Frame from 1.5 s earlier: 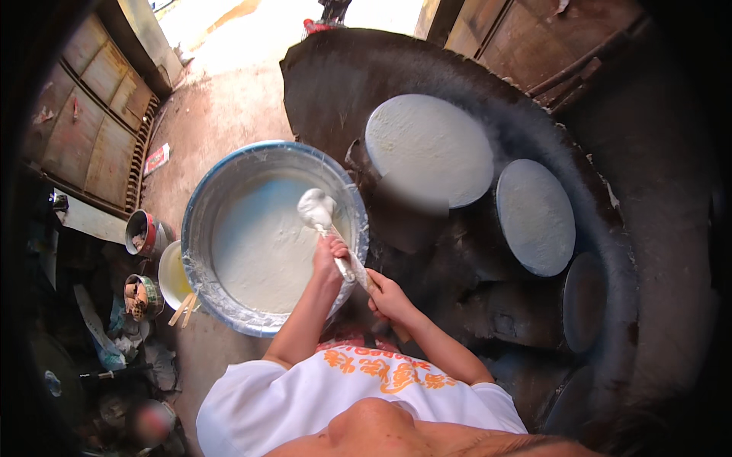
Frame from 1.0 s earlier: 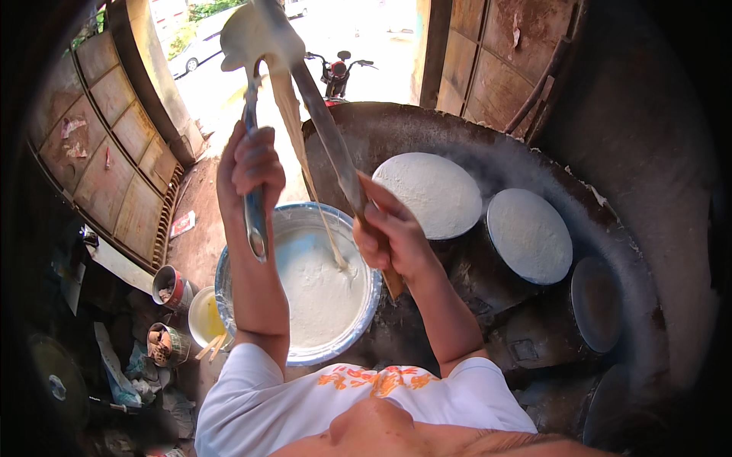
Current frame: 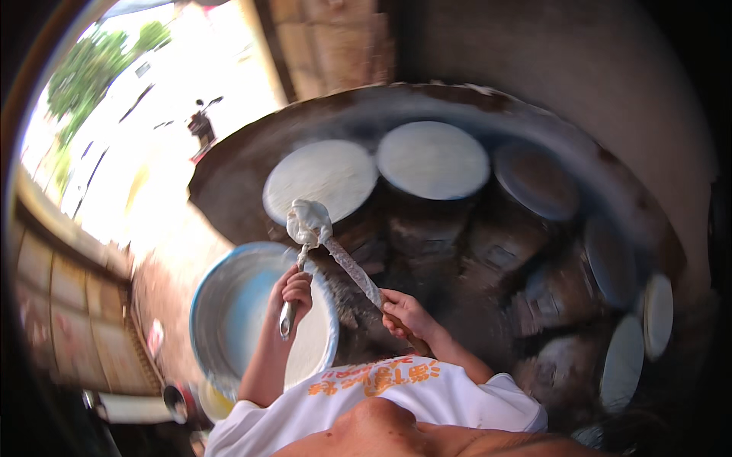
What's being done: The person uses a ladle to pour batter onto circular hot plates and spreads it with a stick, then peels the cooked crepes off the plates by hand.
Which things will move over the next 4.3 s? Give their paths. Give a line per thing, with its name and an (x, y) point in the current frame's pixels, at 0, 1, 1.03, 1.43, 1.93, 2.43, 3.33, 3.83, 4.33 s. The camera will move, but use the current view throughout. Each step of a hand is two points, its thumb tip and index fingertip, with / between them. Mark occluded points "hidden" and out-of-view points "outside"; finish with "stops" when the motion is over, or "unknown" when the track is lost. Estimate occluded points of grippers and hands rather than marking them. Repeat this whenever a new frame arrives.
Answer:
metal ladle: (302, 257) (566, 186) (565, 187) (546, 167) (527, 158) (514, 156) (510, 175) (507, 175) (513, 203)
long flat wooden spreader stick: (364, 281) (566, 236) (567, 234) (567, 194) (567, 199) (554, 180) (549, 171) (541, 162) (545, 188)
left hand: (295, 263)/(289, 281) (560, 184)/(561, 182) (558, 184)/(560, 182) (542, 173)/(544, 164) (521, 170)/(525, 161) (514, 170)/(515, 156) (517, 188)/(507, 174) (514, 201)/(505, 185) (519, 227)/(512, 209)
right hand: (390, 301)/(376, 291) (550, 245)/(557, 239) (551, 239)/(558, 231) (552, 216)/(557, 209) (554, 225)/(559, 215) (552, 207)/(553, 196) (562, 190)/(555, 181) (559, 188)/(551, 180) (571, 205)/(562, 196)

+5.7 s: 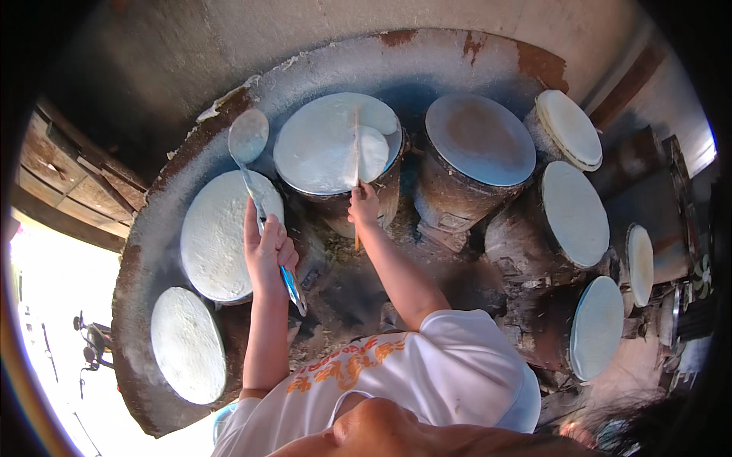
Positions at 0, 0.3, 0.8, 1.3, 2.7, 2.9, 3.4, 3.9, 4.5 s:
metal ladle: (256, 200) (273, 189) (339, 145) (336, 123) (455, 62) (506, 114) (496, 122) (464, 108) (419, 117)
long flat wooden spreader stick: (357, 171) (370, 171) (395, 156) (381, 143) hidden (534, 154) (518, 144) (520, 150) (481, 117)
left hand: (275, 217)/(258, 197) (287, 210)/(270, 189) (351, 152)/(335, 137) (334, 126)/(333, 126) (444, 59)/(435, 70) (499, 110)/(496, 114) (500, 132)/(496, 120) (459, 123)/(464, 110) (430, 138)/(424, 124)
right hand: (351, 194)/(354, 188) (386, 206)/(384, 199) (420, 181)/(414, 176) (410, 159)/(407, 156) (473, 235)/(473, 221) (518, 207)/(524, 194) (505, 181)/(511, 168) (508, 178)/(505, 172) (496, 157)/(492, 144)

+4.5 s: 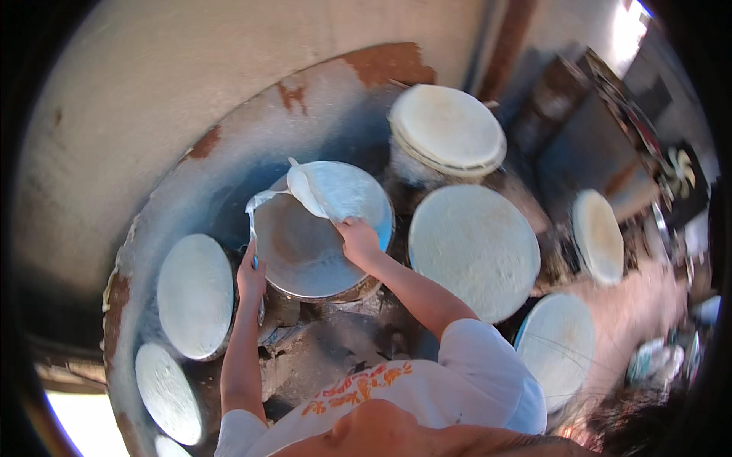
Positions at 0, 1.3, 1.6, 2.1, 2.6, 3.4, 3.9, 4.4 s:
metal ladle: (253, 240) (294, 303) (295, 316) (297, 307) (223, 310) (234, 310) (319, 259) (321, 244)
long flat wooden spreader stick: (320, 200) (310, 237) (319, 243) (366, 220) (271, 284) (366, 278) (391, 249) (402, 242)
left hand: (271, 259)/(264, 242) (311, 337)/(295, 317) (315, 352)/(296, 330) (313, 327)/(297, 307) (225, 323)/(222, 303) (249, 340)/(238, 306) (325, 290)/(313, 258) (318, 243)/(317, 243)
right hand: (355, 241)/(345, 226) (370, 225)/(355, 223) (380, 236)/(362, 233) (410, 246)/(398, 240) (280, 304)/(284, 297) (375, 305)/(375, 292) (403, 281)/(399, 267) (414, 284)/(415, 272)

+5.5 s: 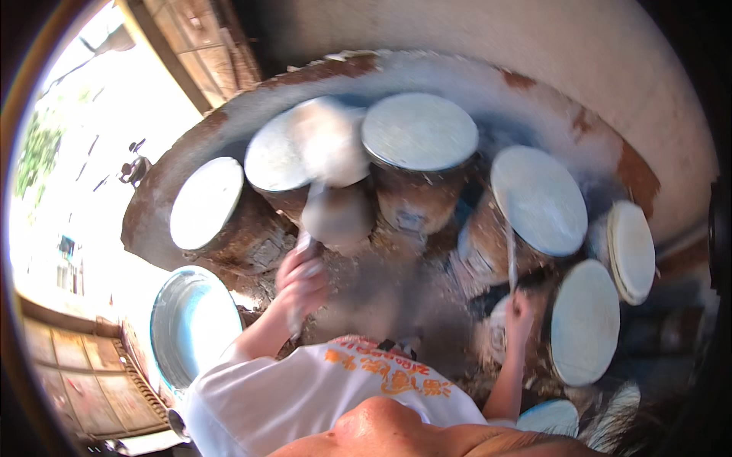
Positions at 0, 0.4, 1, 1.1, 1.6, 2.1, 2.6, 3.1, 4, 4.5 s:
metal ladle: (313, 211) (204, 305) hidden hidden hidden hidden hidden hidden hidden hidden
long flat wooden spreader stick: (512, 263) (385, 295) (625, 334) (628, 329) (646, 301) (654, 318) outside outside outside outside
large thin round crepe: (584, 322) (584, 322) (584, 322) (584, 322) (589, 312) (604, 309) (534, 445) (533, 449) outside (623, 408)
large thin round crepe: (549, 419) (549, 419) (549, 419) (549, 419) (549, 419) (549, 419) hidden hidden outside (623, 413)
left hand: (294, 245)/(287, 267) (206, 304)/(203, 310) (356, 218)/(356, 214) (384, 203)/(382, 199) (604, 262)/(613, 255) (623, 221)/(622, 219) (588, 423)/(593, 417) (503, 424)/(510, 433) (625, 453)/(629, 450) (645, 368)/(644, 364)
right hand: (509, 302)/(514, 292) (393, 344)/(406, 325) (592, 365)/(599, 370) (596, 360)/(603, 362) (613, 356)/(616, 359) (612, 378)/(623, 379) outside outside outside outside

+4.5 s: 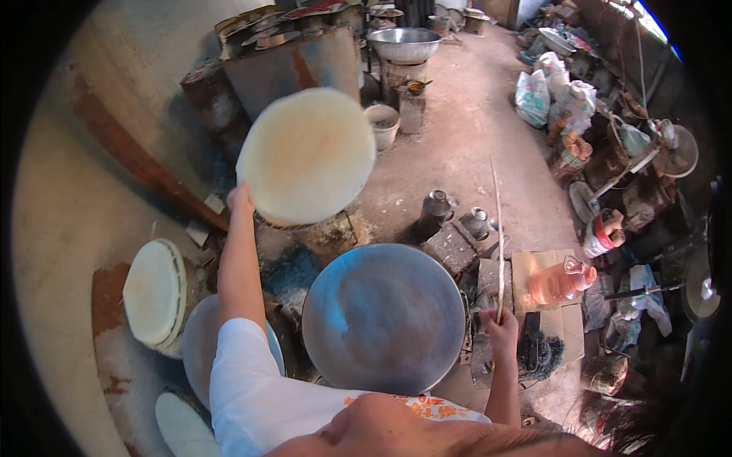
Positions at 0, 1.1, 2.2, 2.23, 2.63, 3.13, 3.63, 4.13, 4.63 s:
long flat wooden spreader stick: (500, 246) (317, 306) (229, 425) (229, 426) outside outside outside (204, 456) (314, 439)
large thin round crepe: (307, 157) (312, 176) stops
dark wiping cloth pad: hidden (485, 316) (361, 253) (344, 265) (270, 315) (199, 313) (218, 403) (437, 354) (475, 314)
left hand: (245, 181)/(244, 182) (399, 375)/(408, 371) (330, 436)/(332, 436) (329, 436)/(332, 435) outside outside outside outside outside
right hand: (483, 315)/(486, 317) (494, 314)/(497, 306) (364, 250)/(363, 247) (350, 267)/(348, 265) (272, 310)/(268, 305) (199, 303)/(201, 302) (226, 403)/(224, 404) (438, 347)/(438, 341) (480, 313)/(489, 295)

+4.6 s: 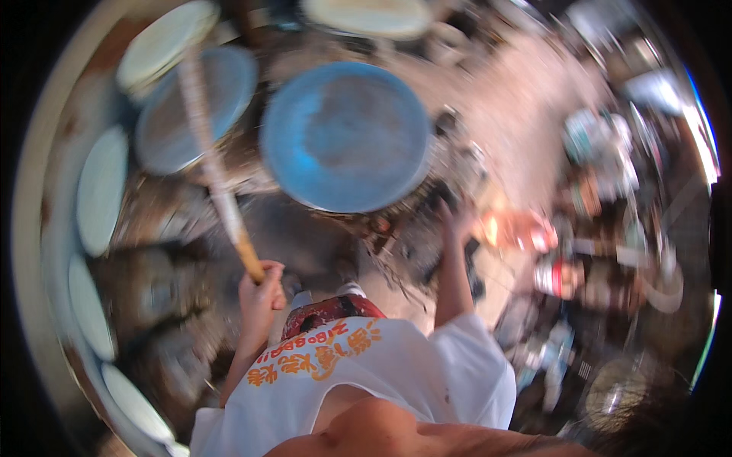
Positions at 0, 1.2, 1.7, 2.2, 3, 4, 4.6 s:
metal ladle: hidden (290, 448) (274, 448) outside outside (402, 150) (353, 90)
long flat wooden spreader stick: (220, 189) (254, 452) (271, 441) outside outside (423, 194) (409, 137)
left hand: (275, 267)/(276, 269) (295, 446)/(291, 451) (273, 447)/(273, 447) outside outside (378, 184)/(390, 160) (331, 119)/(346, 97)
right hand: (440, 202)/(457, 194) (251, 446)/(249, 443) (267, 440)/(264, 441) outside (264, 456)/(251, 449) (392, 242)/(409, 227) (391, 201)/(397, 182)

